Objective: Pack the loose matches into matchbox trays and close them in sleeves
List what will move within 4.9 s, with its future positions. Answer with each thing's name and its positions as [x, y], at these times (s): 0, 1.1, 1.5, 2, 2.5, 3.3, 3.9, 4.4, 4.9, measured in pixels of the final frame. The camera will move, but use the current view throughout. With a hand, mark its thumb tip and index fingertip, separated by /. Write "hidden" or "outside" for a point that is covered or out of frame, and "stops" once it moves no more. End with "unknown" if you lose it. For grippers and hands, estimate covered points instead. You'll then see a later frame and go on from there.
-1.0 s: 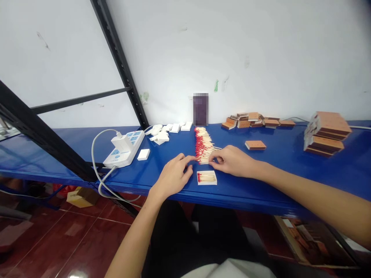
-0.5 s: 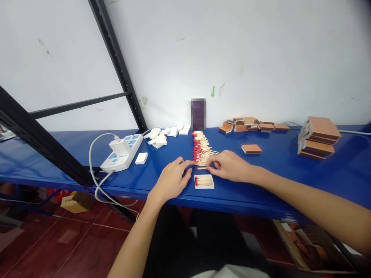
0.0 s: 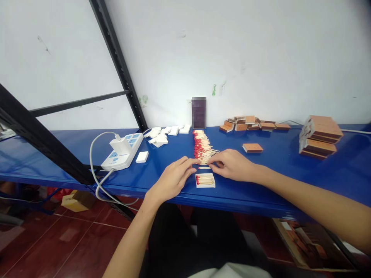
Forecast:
left hand: [195, 169]/[204, 163] [193, 170]/[194, 167] [192, 169]/[194, 163] [193, 169]/[195, 163] [193, 170]/[194, 164] [194, 171]/[196, 168] stops
right hand: [213, 166]/[209, 170] [212, 168]/[209, 172] [211, 169]/[209, 172] [211, 168]/[207, 171] [213, 169]/[204, 170] [213, 167]/[204, 167] [209, 165]/[206, 166] [207, 165]/[208, 168] [204, 170]/[202, 171]

